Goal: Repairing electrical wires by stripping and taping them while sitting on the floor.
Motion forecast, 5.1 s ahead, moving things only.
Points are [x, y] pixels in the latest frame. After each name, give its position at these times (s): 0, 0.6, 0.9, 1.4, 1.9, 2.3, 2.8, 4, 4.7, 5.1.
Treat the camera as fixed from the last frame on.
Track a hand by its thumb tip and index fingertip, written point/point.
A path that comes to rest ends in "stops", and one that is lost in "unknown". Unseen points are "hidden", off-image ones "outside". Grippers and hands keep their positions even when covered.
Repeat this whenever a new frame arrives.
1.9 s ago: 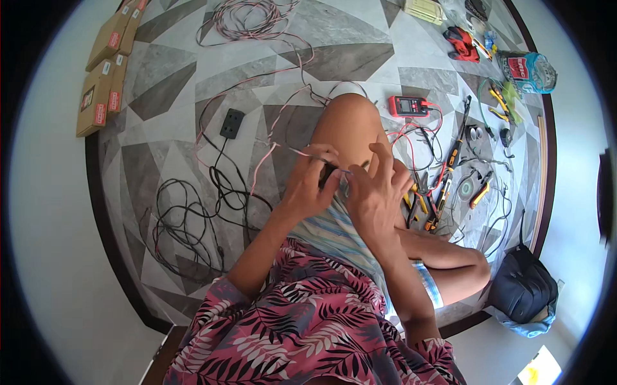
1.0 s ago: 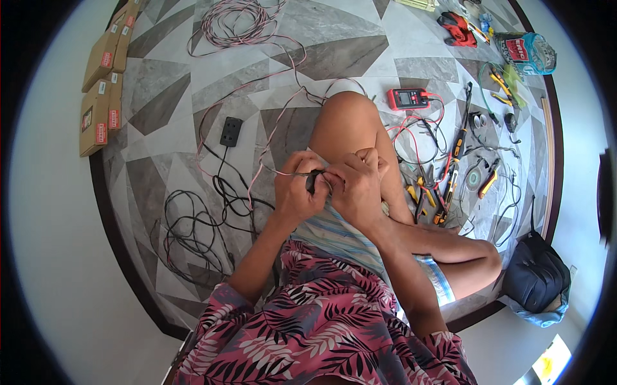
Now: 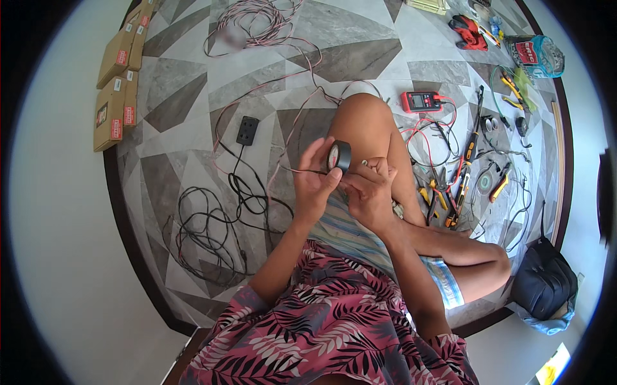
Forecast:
black electrical tape roll: [338, 157] [325, 172] [325, 173] [319, 178] [302, 175] [315, 182] [324, 158] [326, 171] [328, 189] [327, 156]
beige power cord with plug: [391, 200] [398, 212] [397, 208] [395, 206] [387, 199] [387, 197] [388, 196] hidden [390, 201] [394, 203]
pink and black twisted wire: [281, 166] [282, 176] [283, 171] [282, 166] [274, 160] [272, 171] [288, 155] [287, 187] [288, 186] [292, 179]
left hand: [337, 169]/[329, 143] [334, 187]/[339, 180] [334, 177]/[338, 171] [331, 176]/[330, 169] [313, 173]/[312, 173] [302, 177]/[316, 176] [321, 169]/[313, 147] [333, 182]/[334, 172] [331, 194]/[328, 179] [330, 192]/[323, 171]
right hand: [348, 185]/[344, 184] [346, 195]/[343, 191] [341, 183]/[342, 180] [345, 181]/[341, 166] [329, 184]/[328, 177] [329, 185]/[330, 174] [328, 183]/[331, 176] [342, 187]/[340, 184] [337, 177]/[339, 178] [340, 174]/[342, 175]

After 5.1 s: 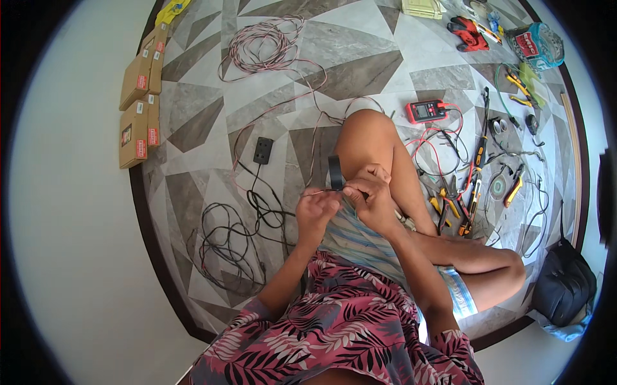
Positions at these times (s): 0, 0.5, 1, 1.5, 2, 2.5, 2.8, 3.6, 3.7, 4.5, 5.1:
black electrical tape roll: [335, 172] [336, 181] [335, 188] [334, 188] [344, 193] [350, 170] [337, 178] [335, 186] [336, 188] [342, 181] [336, 170]
pink and black twisted wire: [303, 194] [293, 193] [293, 196] [293, 191] [298, 177] [296, 180] [302, 194] [294, 195] [294, 195] [300, 181] [304, 185]
left hand: [339, 205]/[333, 186] [346, 197]/[344, 180] [345, 193]/[342, 186] [350, 203]/[346, 187] [320, 208]/[333, 191] [356, 190]/[334, 161] [345, 179]/[333, 149] [343, 195]/[342, 190] [342, 196]/[340, 190] [338, 214]/[339, 179] [349, 174]/[335, 153]
right hand: [347, 189]/[348, 189] [349, 199]/[352, 198] [358, 193]/[354, 187] [347, 201]/[347, 202] [356, 191]/[349, 187] [351, 194]/[347, 190] [348, 194]/[349, 194] [349, 200]/[348, 197] [347, 200]/[348, 198] [349, 185]/[348, 185] [351, 191]/[348, 187]

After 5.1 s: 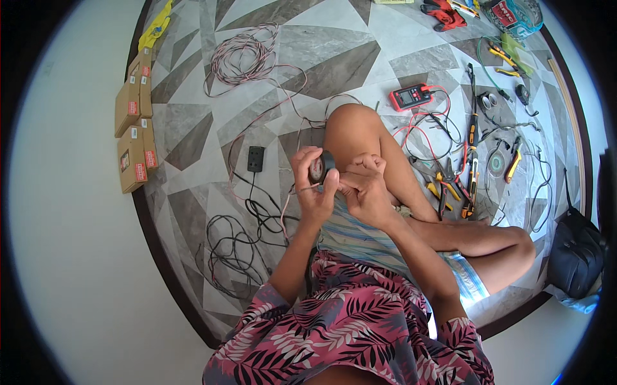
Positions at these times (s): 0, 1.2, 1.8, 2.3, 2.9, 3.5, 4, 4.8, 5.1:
black electrical tape roll: [322, 168] [324, 189] [329, 156] [323, 165] [316, 174] [320, 158] [323, 170] [323, 155] [328, 165]
pink and black twisted wire: [293, 187] [286, 182] [284, 178] [283, 190] [280, 192] [282, 181] [281, 180] [287, 178] [299, 180]
left hand: [336, 171]/[319, 152] [315, 192]/[318, 175] [334, 174]/[313, 149] [329, 181]/[327, 154] [333, 183]/[331, 173] [336, 203]/[327, 170] [331, 182]/[329, 157] [306, 242]/[313, 213] [328, 181]/[304, 151]
right hand: [341, 187]/[337, 184] [334, 170]/[333, 171] [333, 180]/[329, 177] [337, 182]/[338, 179] [334, 184]/[332, 183] [331, 181]/[329, 181] [338, 186]/[337, 187] [340, 173]/[337, 173] [343, 189]/[336, 187]

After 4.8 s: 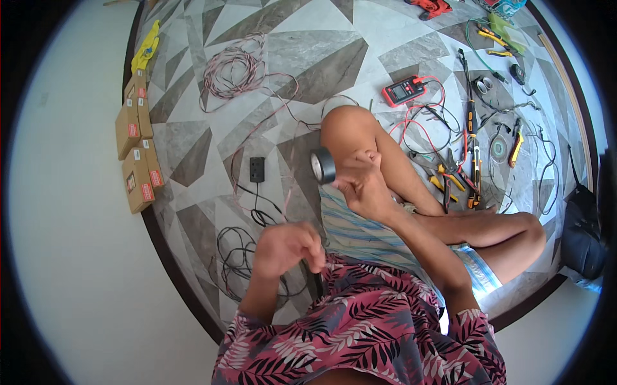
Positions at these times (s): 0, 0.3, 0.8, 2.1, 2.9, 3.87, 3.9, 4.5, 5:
black electrical tape roll: [323, 166] [328, 175] [336, 192] [333, 212] [347, 210] [341, 205] [341, 204] [339, 216] [348, 211]
pink and black twisted wire: [290, 191] [302, 192] [309, 187] [306, 225] [311, 226] [305, 208] [305, 208] [307, 207] [310, 203]
left hand: [311, 253]/[316, 225] [330, 191]/[304, 163] [332, 192]/[330, 179] [319, 196]/[315, 195] [325, 194]/[325, 183] [322, 202]/[330, 190] [321, 202]/[330, 190] [326, 203]/[326, 197] [319, 197]/[329, 190]
right hand: [341, 182]/[338, 182] [346, 196]/[338, 195] [348, 191]/[340, 180] [323, 226]/[332, 200] [336, 222]/[337, 208] [339, 216]/[347, 208] [339, 217]/[346, 210] [330, 231]/[333, 205] [338, 202]/[339, 195]

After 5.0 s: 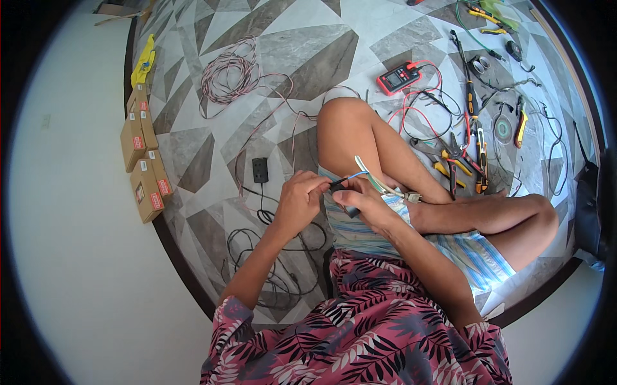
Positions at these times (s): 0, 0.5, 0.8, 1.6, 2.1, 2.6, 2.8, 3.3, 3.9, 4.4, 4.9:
black electrical tape roll: [347, 200] [327, 172] [331, 186] [322, 187] [320, 157] [317, 160] [325, 172] [329, 188] [330, 194] [339, 196] [328, 170]
beige power cord with plug: [379, 182] [377, 181] [381, 181] [352, 173] [371, 174] stops
pink and black twisted wire: [308, 195] [307, 199] [301, 202] [286, 175] [291, 181] [296, 189] [295, 188] [292, 183] [296, 187] [300, 189] [298, 192]
left hand: [318, 189]/[326, 180] [322, 189]/[324, 196] [320, 188]/[318, 197] [302, 176]/[292, 177] [307, 182]/[317, 170] [316, 176]/[314, 191] [314, 178]/[310, 188] [315, 180]/[316, 172] [315, 179]/[318, 177] [310, 183]/[318, 176] [322, 175]/[316, 188]
right hand: [335, 191]/[338, 185] [341, 205]/[342, 186] [333, 207]/[338, 197] [317, 212]/[318, 187] [322, 174]/[314, 175] [323, 197]/[333, 164] [323, 195]/[331, 177] [322, 194]/[324, 177] [318, 210]/[323, 180] [328, 178]/[328, 182] [324, 202]/[332, 183]

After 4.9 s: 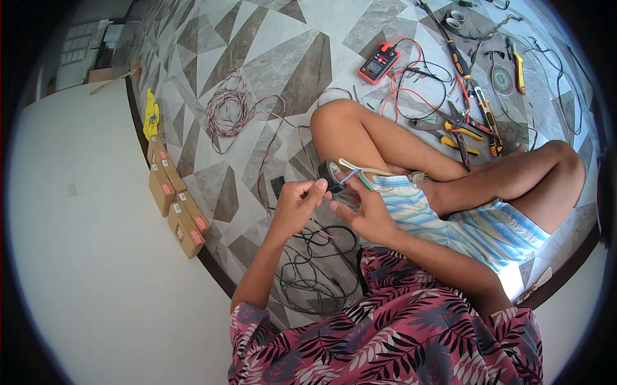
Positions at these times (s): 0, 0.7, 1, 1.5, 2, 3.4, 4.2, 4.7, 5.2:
black electrical tape roll: [332, 176] [337, 193] [342, 192] [322, 166] [331, 191] [315, 170] [329, 188] [334, 194] [315, 174]
pink and black twisted wire: [308, 204] [303, 191] [309, 194] [304, 197] [301, 195] [307, 202] [300, 195] [301, 189] [292, 192]
left hand: [325, 183]/[325, 196] [323, 183]/[325, 178] [324, 182]/[330, 174] [321, 177]/[320, 191] [320, 182]/[313, 183] [325, 190]/[315, 190] [317, 186]/[312, 189] [322, 186]/[321, 182] [312, 189]/[311, 186]
right hand: [334, 208]/[340, 187] [334, 210]/[330, 173] [334, 203]/[341, 188] [343, 199]/[343, 179] [327, 203]/[339, 196] [338, 196]/[336, 183] [326, 201]/[337, 191] [324, 207]/[334, 182] [329, 207]/[332, 186]

